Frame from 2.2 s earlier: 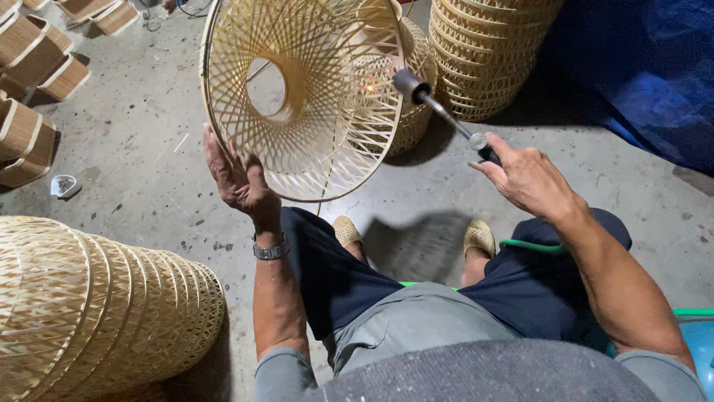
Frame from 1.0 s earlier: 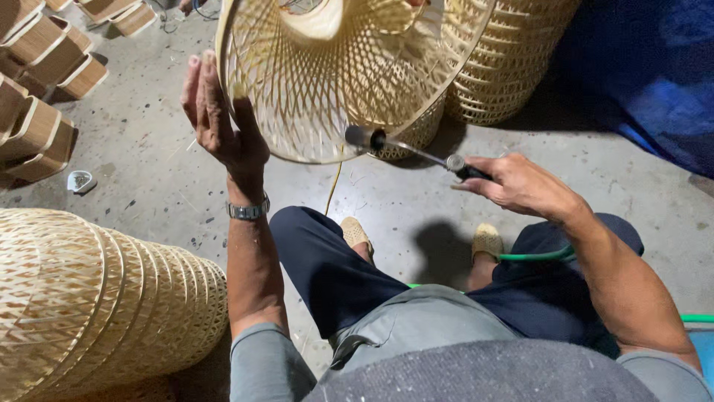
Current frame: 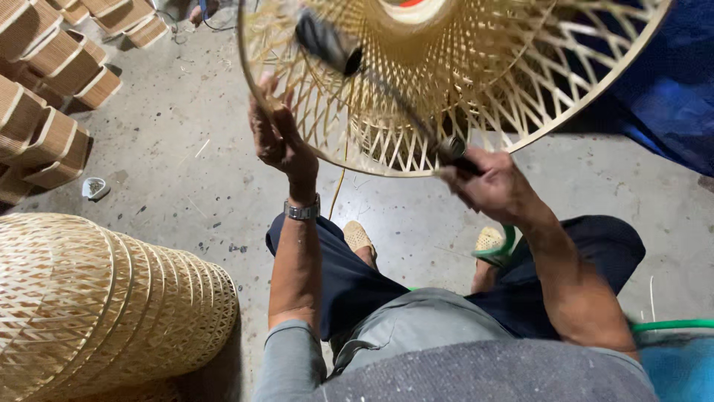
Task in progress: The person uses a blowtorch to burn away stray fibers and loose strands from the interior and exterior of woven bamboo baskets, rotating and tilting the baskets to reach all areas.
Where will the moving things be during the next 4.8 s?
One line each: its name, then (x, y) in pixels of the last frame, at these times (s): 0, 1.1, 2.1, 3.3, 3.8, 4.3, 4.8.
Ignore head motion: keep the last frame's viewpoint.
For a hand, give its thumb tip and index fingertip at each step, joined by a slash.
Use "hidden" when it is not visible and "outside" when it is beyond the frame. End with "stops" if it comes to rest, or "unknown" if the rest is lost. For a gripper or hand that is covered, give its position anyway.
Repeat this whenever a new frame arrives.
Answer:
blowtorch with green hose: (396, 100) (398, 82) (445, 73) (430, 62) (399, 85) (411, 75) (352, 121)
woven bamboo basket with narrow neck: (430, 50) (367, 70) (349, 79) (359, 79) (340, 66) (342, 67) (352, 65)
left hand: (278, 111)/(254, 93) (268, 122)/(244, 99) (257, 119)/(236, 100) (260, 124)/(240, 104) (249, 123)/(221, 104) (247, 124)/(221, 105) (258, 132)/(233, 114)
right hand: (442, 175)/(442, 171) (437, 137)/(437, 126) (462, 125)/(471, 113) (459, 116)/(462, 104) (434, 137)/(435, 120) (449, 129)/(447, 107) (416, 164)/(405, 158)

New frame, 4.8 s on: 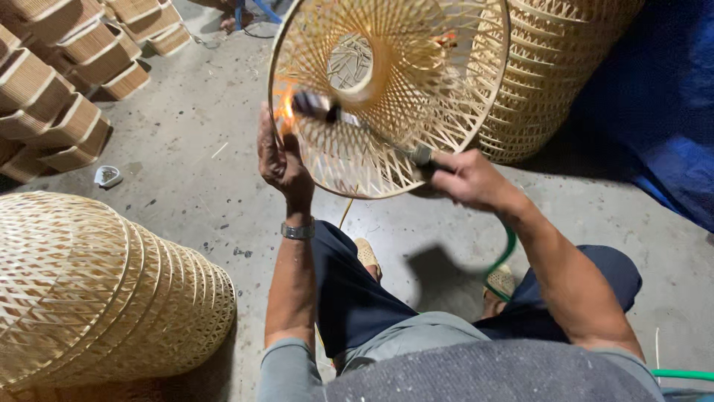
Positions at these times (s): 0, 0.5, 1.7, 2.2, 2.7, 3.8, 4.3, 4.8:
blowtorch with green hose: (377, 133) (396, 96) (490, 97) (457, 135) (433, 139) (432, 145) (426, 151) (423, 151)
woven bamboo basket with narrow neck: (385, 80) (358, 140) (351, 143) (8, 139) outside hidden hidden outside
left hand: (287, 133)/(266, 112) (350, 163)/(332, 148) (306, 170)/(299, 162) (24, 136)/outside outside unknown
right hand: (434, 181)/(424, 174) (414, 168)/(419, 166) (483, 170)/(490, 161) (466, 196)/(472, 190) (454, 199)/(461, 198) (452, 204)/(460, 197) (447, 209)/(456, 203) (447, 209)/(455, 207)

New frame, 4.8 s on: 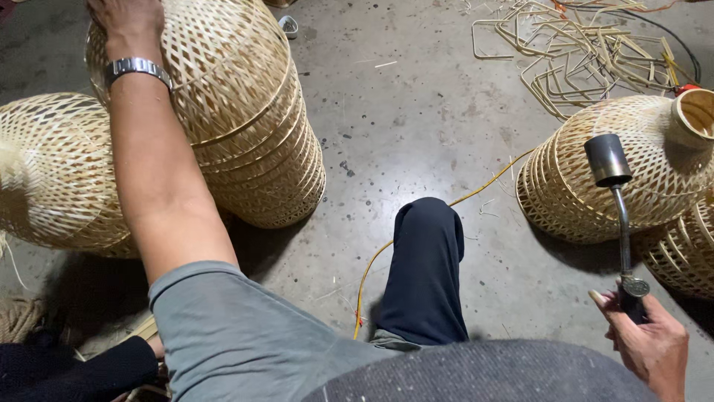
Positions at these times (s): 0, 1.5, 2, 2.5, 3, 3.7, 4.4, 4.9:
blowtorch with green hose: (624, 229) (388, 42) (314, 55) (309, 47) (372, 34) (697, 125) hidden hidden
woven bamboo basket with narrow neck: (199, 61) (195, 67) (195, 67) (195, 67) (195, 67) (199, 58) (190, 75) (213, 69)
left hand: (165, 14)/outside (467, 230)/(464, 216) (460, 230)/(464, 222) (459, 232)/(462, 223) (446, 220)/(446, 209) outside outside outside
right hand: (601, 302)/(609, 305) (430, 99)/(424, 93) (353, 99)/(350, 97) (345, 100)/(349, 87) (413, 92)/(416, 82) (697, 230)/(697, 216) outside unknown

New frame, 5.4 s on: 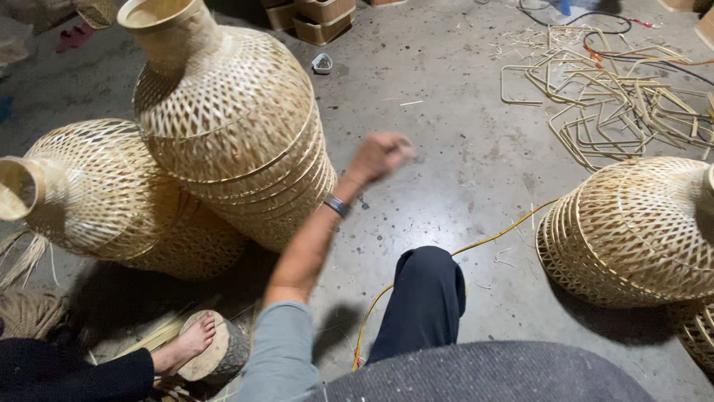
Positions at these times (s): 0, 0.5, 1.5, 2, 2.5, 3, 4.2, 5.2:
blowtorch with green hose: hidden outside outside outside outside outside (653, 251) (683, 316)
woven bamboo basket with narrow neck: (658, 218) (658, 218) (612, 198) (563, 245) (555, 239) stops
short stack of nested bamboo baskets: (591, 262) (591, 262) (557, 236) (513, 275) (502, 277) stops
left hand: (413, 151)/(408, 142) (560, 225)/(564, 203) (636, 182)/(636, 183) (571, 242)/(579, 240) (513, 233)/(511, 218) (493, 209)/(493, 200) stops

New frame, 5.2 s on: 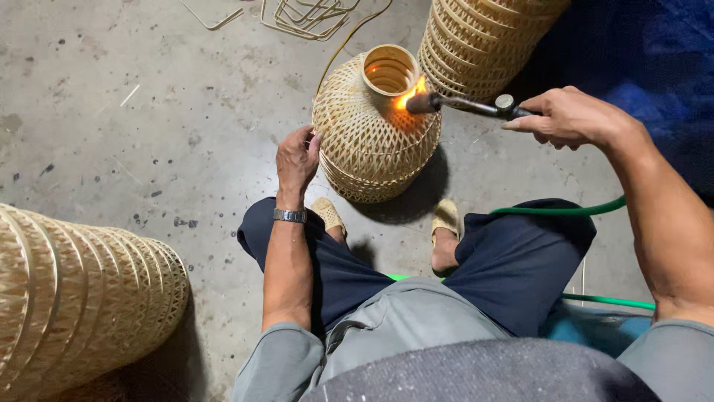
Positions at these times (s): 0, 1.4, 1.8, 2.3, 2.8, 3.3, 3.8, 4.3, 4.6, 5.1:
blowtorch with green hose: (469, 105) (479, 80) (451, 35) (375, 47) (449, 81) (521, 72) (525, 77) (503, 89) (412, 110) (400, 101)
woven bamboo basket with narrow neck: (377, 112) (377, 112) (377, 112) (377, 112) (377, 112) (377, 112) (378, 116) (351, 14) outside (231, 21)
left hand: (318, 136)/(312, 128) (298, 130)/(289, 120) (297, 128)/(286, 122) (295, 127)/(286, 119) (297, 127)/(290, 119) (399, 103)/(393, 84) (399, 84)/(396, 88) (317, 9)/(316, 19) (246, 28)/(243, 9) (181, 65)/(178, 43)
right hand: (508, 125)/(533, 131) (512, 101)/(531, 119) (479, 45)/(503, 57) (402, 54)/(434, 50) (481, 108)/(502, 99) (535, 125)/(552, 117) (537, 136)/(548, 119) (522, 150)/(528, 133) (453, 175)/(453, 148) (424, 163)/(419, 147)

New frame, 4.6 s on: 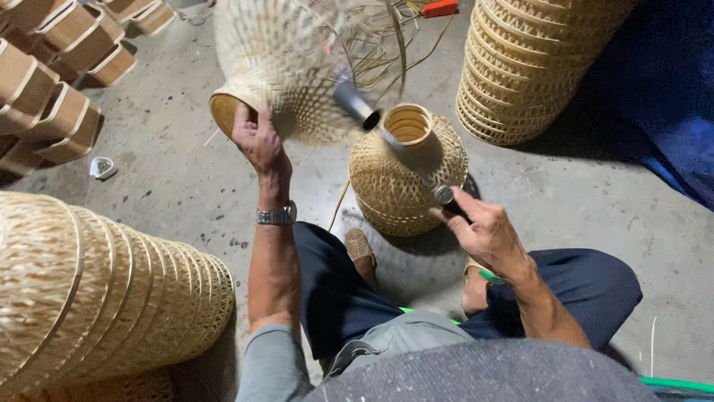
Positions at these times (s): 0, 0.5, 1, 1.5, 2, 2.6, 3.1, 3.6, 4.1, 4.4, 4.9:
blowtorch with green hose: (407, 159) (399, 149) (366, 172) (362, 186) (385, 152) (379, 152) (367, 170) (353, 173) (381, 142) (376, 146) (375, 150)
woven bamboo basket with narrow neck: (296, 67) (259, 91) (260, 107) (253, 100) (248, 92) (247, 89) (236, 88) (236, 86) (223, 85) (226, 93) (222, 86)
left hand: (263, 99)/(262, 85) (216, 130)/(216, 113) (206, 144)/(219, 129) (197, 147)/(209, 132) (193, 148)/(210, 130) (195, 150)/(208, 130) (179, 154)/(192, 135) (181, 155)/(196, 129) (176, 160)/(188, 137) stops
right hand: (450, 218)/(449, 193) (424, 207)/(420, 191) (404, 214)/(401, 195) (403, 217)/(398, 199) (408, 208)/(407, 198) (402, 206)/(400, 198) (406, 210)/(402, 197) (397, 215)/(391, 201) (410, 200)/(409, 188) (406, 202)/(402, 189) (407, 204)/(405, 193)

